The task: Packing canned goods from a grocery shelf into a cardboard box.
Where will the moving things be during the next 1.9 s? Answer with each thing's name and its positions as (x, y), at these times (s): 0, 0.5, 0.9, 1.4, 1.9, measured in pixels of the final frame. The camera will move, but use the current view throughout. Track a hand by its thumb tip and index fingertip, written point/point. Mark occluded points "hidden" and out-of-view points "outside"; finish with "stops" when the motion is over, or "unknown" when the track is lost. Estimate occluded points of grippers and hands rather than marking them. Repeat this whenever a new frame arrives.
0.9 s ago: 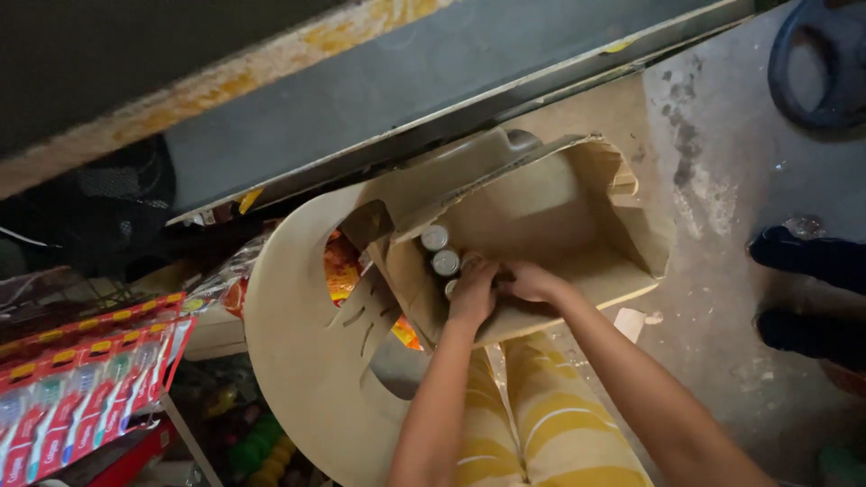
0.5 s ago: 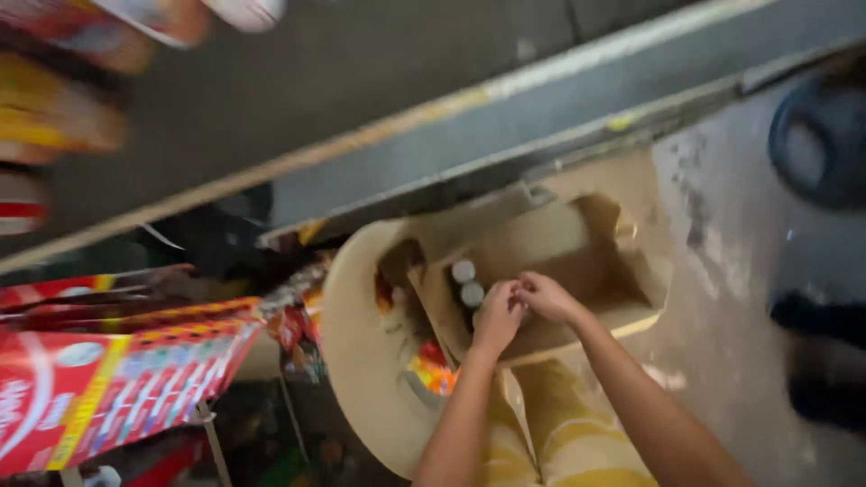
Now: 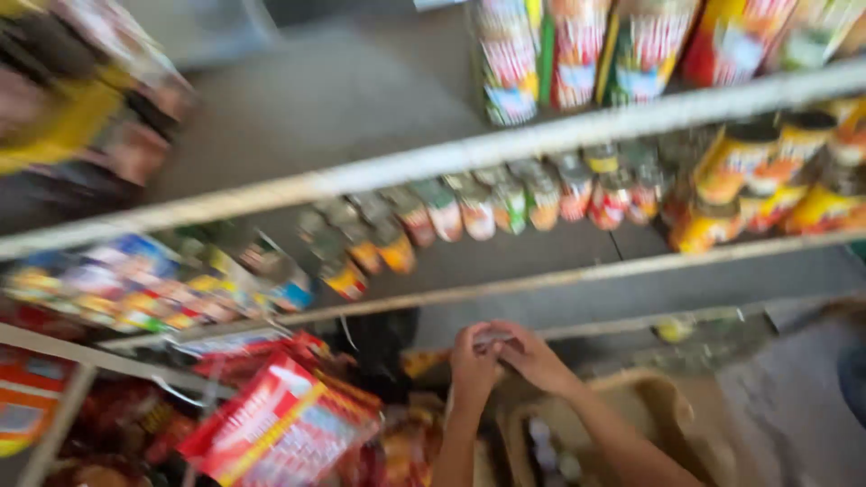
small yellow-labeled can: (394, 248) (407, 284) (415, 280) (493, 306) (592, 384)
left hand: (498, 341)/(488, 326) (418, 296)/(380, 274) (426, 299)/(386, 279) (506, 329)/(472, 291) (601, 401)/(583, 364)
right hand: (498, 346)/(489, 326) (428, 297)/(424, 265) (436, 290)/(430, 267) (514, 326)/(512, 287) (608, 402)/(605, 371)

